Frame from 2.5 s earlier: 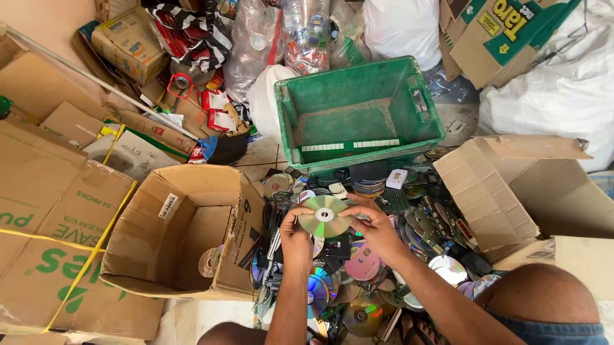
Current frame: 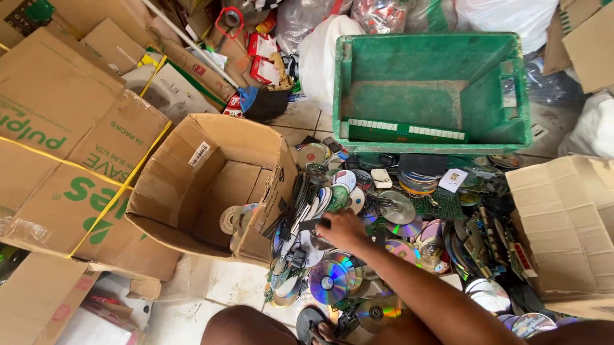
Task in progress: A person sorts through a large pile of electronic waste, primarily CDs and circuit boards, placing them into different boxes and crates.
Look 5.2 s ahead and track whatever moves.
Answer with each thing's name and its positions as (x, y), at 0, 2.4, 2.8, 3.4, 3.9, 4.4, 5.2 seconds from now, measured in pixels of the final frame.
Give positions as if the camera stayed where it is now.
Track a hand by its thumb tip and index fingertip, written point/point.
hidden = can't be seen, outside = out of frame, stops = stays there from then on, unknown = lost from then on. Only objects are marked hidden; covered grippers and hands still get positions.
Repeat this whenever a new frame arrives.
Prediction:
small flat black piece: (311, 224) (395, 143) hidden hidden hidden hidden hidden
white-silver CD with black lettering: (396, 206) (396, 206) (396, 206) (391, 217) (418, 225) (412, 222) (405, 236)
left hand: (421, 338)/(419, 338) (400, 261)/(401, 253) (410, 268)/(413, 266) (384, 229)/(391, 229) (394, 238)/(397, 239) (384, 231)/(390, 220) (378, 221)/(387, 227)
right hand: (319, 228)/(323, 222) (412, 133)/(405, 124) (384, 207)/(384, 195) (411, 229)/(408, 231) (443, 225)/(429, 224) (435, 224)/(421, 222) (437, 236)/(408, 224)

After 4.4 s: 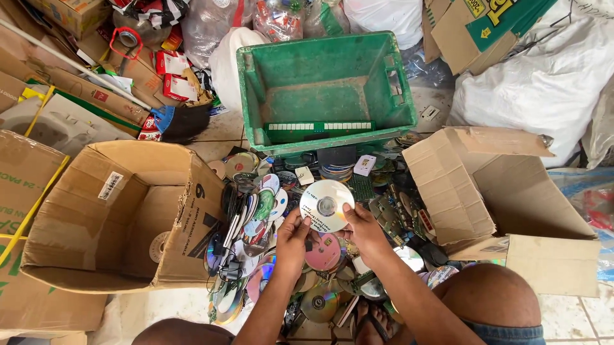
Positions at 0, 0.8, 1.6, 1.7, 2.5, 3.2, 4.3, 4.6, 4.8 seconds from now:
white-silver CD with black lettering: (326, 206) (315, 219) (407, 167) (455, 169) (459, 197) hidden hidden hidden hidden
pink-labelled CD with gold underside: (322, 251) (322, 251) (322, 251) (322, 251) (322, 251) (322, 251) (321, 245) (328, 228) (328, 215)
left hand: (306, 220)/(311, 208) (294, 211)/(301, 215) (292, 225)/(296, 211) (288, 231)/(293, 220) (316, 235)/(320, 231) (325, 239)/(331, 234) (289, 226)/(294, 221) (296, 226)/(301, 221) (306, 223)/(296, 214)
right hand: (347, 204)/(339, 205) (346, 214)/(324, 208) (416, 185)/(414, 175) (460, 190)/(462, 178) (460, 205)/(459, 209) (462, 186)/(474, 167) (320, 244)/(326, 226) (330, 226)/(335, 217) (333, 214)/(338, 206)

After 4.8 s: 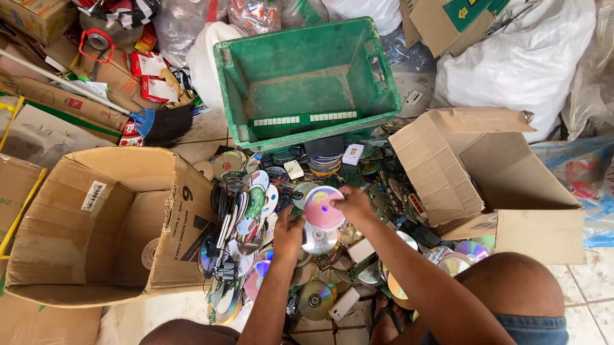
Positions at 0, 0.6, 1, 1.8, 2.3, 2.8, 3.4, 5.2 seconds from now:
pink-labelled CD with gold underside: (324, 207) (320, 186) (318, 187) (309, 123) (296, 123) (270, 136) stops
pale teal CD: (307, 195) (307, 195) (307, 195) (307, 195) (307, 195) (307, 195) (315, 203) (136, 231)
left hand: (303, 216)/(293, 208) (300, 191)/(299, 190) (302, 194)/(300, 180) (303, 204)/(309, 200) (307, 219)/(311, 217) (280, 196)/(290, 192) (274, 192)/(282, 187) (154, 278)/(159, 221)
right hand: (329, 205)/(333, 197) (342, 186)/(341, 187) (346, 188)/(330, 185) (324, 133)/(319, 126) (300, 132)/(296, 128) (305, 154)/(296, 153) (314, 227)/(318, 211) (155, 223)/(155, 221)

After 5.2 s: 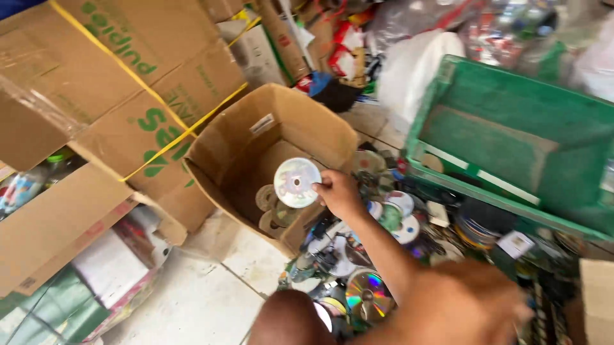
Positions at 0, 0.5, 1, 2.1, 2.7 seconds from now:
pale teal CD: (296, 182) (279, 196) (281, 197) hidden hidden
right hand: (313, 187)/(314, 184) (287, 181)/(287, 184) (296, 163)/(290, 157) (434, 292)/(438, 275) (450, 286)/(449, 276)

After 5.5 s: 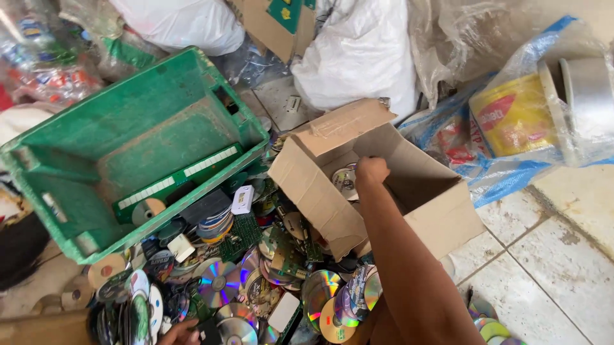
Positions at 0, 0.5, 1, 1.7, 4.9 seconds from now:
blue-purple iridescent CD: (219, 283) (219, 283) (214, 275) (213, 282) (158, 196)
right hand: (362, 161)/(367, 163) (281, 202)/(285, 188) (229, 299)/(212, 284) (207, 310)/(222, 284) (208, 255)/(195, 250)

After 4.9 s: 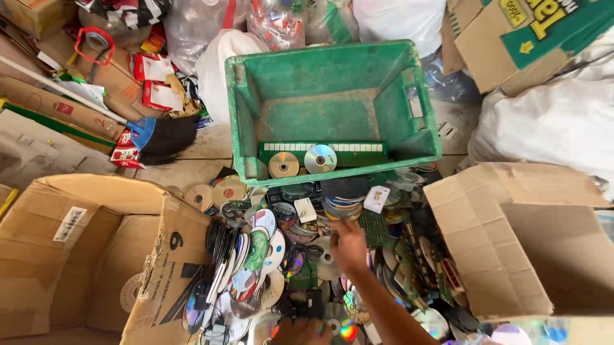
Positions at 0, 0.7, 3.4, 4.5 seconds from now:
white CD with grey underside: (326, 257) (329, 262) (316, 158) (316, 158)
small green circuit board: (305, 274) (305, 274) (305, 274) (323, 280)
left hand: (326, 340)/(321, 331) (323, 315)/(315, 300) (307, 325)/(302, 313) (308, 291)/(313, 269)
right hand: (336, 234)/(330, 223) (336, 267)/(335, 261) (323, 232)/(318, 228) (339, 295)/(340, 263)

